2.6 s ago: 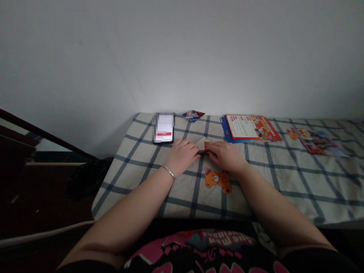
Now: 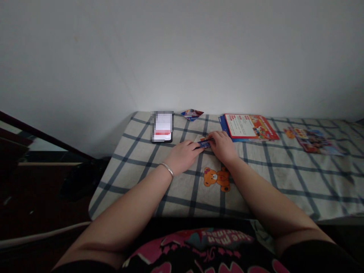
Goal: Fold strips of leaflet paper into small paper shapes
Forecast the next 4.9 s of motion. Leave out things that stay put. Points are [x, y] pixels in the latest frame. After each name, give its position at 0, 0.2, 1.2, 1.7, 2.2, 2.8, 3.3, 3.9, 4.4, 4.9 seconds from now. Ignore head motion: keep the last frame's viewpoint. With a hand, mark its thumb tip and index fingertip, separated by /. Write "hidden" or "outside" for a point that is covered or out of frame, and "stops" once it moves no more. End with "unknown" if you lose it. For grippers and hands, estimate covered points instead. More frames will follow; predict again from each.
left hand: [196, 154]/[204, 150] [198, 155]/[203, 150] [197, 155]/[202, 151] [189, 156]/[193, 154] [182, 157]/[185, 157] [190, 150]/[190, 142] [190, 150]/[193, 136] [192, 149]/[194, 136] [190, 147]/[194, 136] [189, 146]/[190, 147]
right hand: [210, 141]/[207, 140] [208, 145]/[207, 146] [210, 149]/[205, 149] [222, 145]/[218, 148] [224, 146]/[220, 147] [216, 142]/[213, 135] [208, 149]/[204, 136] [206, 149]/[201, 139] [209, 149]/[205, 139] [210, 149]/[208, 147]

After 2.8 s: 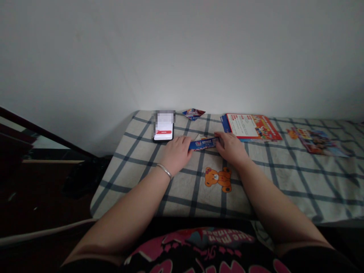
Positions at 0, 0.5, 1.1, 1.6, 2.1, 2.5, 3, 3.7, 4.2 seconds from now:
left hand: [191, 149]/[191, 142] [191, 149]/[194, 135] [193, 149]/[195, 135] [191, 147]/[196, 136] [190, 146]/[191, 146] [204, 158]/[205, 150] [198, 152]/[203, 149] [200, 156]/[203, 153] [202, 160]/[209, 149]
right hand: [218, 142]/[214, 134] [209, 148]/[206, 135] [207, 149]/[203, 138] [210, 148]/[206, 139] [211, 148]/[209, 147] [210, 150]/[208, 149] [209, 149]/[206, 150] [209, 146]/[209, 145] [208, 146]/[207, 145]

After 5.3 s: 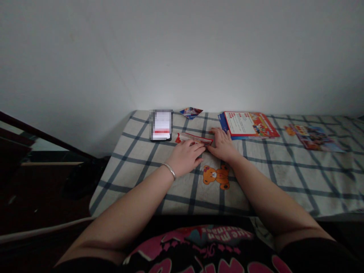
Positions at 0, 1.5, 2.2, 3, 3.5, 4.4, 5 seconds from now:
left hand: [203, 159]/[205, 149] [194, 156]/[197, 149] [189, 154]/[196, 139] [195, 152]/[196, 145] [186, 144]/[185, 143] [187, 148]/[195, 148] [194, 153]/[199, 151]
right hand: [208, 146]/[209, 132] [205, 144]/[204, 140] [203, 148]/[201, 145] [205, 147]/[204, 149] [212, 143]/[210, 142] [211, 140]/[208, 135] [202, 153]/[203, 143]

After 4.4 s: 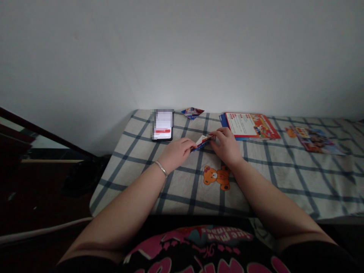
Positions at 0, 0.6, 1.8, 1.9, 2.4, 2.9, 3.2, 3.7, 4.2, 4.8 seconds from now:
left hand: [188, 148]/[196, 149] [195, 153]/[200, 152] [191, 148]/[195, 145] [190, 147]/[195, 144] [192, 150]/[201, 149] [192, 151]/[199, 152] [192, 151]/[199, 152] [192, 150]/[196, 148] [192, 148]/[194, 146] [189, 146]/[191, 140]
right hand: [212, 141]/[209, 135] [202, 153]/[204, 143] [208, 149]/[206, 145] [208, 148]/[209, 146] [211, 146]/[204, 146] [207, 148]/[206, 146] [206, 146]/[207, 144] [207, 150]/[205, 144] [204, 150]/[203, 149] [212, 142]/[211, 143]

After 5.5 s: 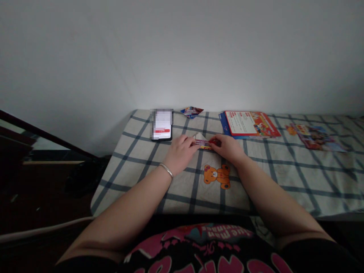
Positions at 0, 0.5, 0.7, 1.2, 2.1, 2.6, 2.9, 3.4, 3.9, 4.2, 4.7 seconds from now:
left hand: [195, 149]/[200, 146] [197, 151]/[197, 145] [197, 153]/[197, 144] [196, 154]/[200, 145] [197, 154]/[197, 152] [195, 152]/[198, 149] [195, 156]/[199, 153] [196, 156]/[198, 155] [195, 156]/[200, 153] [195, 157]/[199, 154] [191, 156]/[196, 153]
right hand: [211, 145]/[210, 143] [212, 149]/[206, 151] [210, 150]/[203, 151] [205, 155]/[202, 157] [203, 152]/[204, 153] [202, 149]/[203, 150] stops

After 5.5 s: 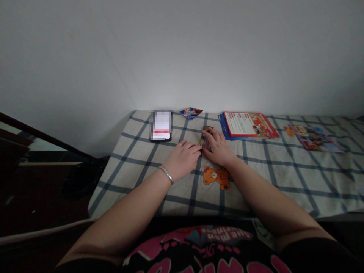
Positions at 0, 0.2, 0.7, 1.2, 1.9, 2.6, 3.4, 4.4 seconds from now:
folded red and blue leaflet paper: [205, 140] [205, 140] [206, 139] [201, 139] [201, 138] [197, 144] [201, 143] [201, 143]
left hand: [197, 159]/[201, 155] [197, 158]/[200, 155] [197, 157]/[199, 154] [195, 152]/[194, 147] [193, 150]/[196, 141] [186, 143]/[191, 140] [196, 156]/[199, 145] [195, 155]/[196, 151]
right hand: [204, 148]/[203, 133] [206, 148]/[202, 133] [211, 144]/[213, 128] [207, 145]/[205, 138] [206, 146]/[205, 139] [206, 148]/[203, 148] [202, 157]/[201, 160] [200, 153]/[200, 153]

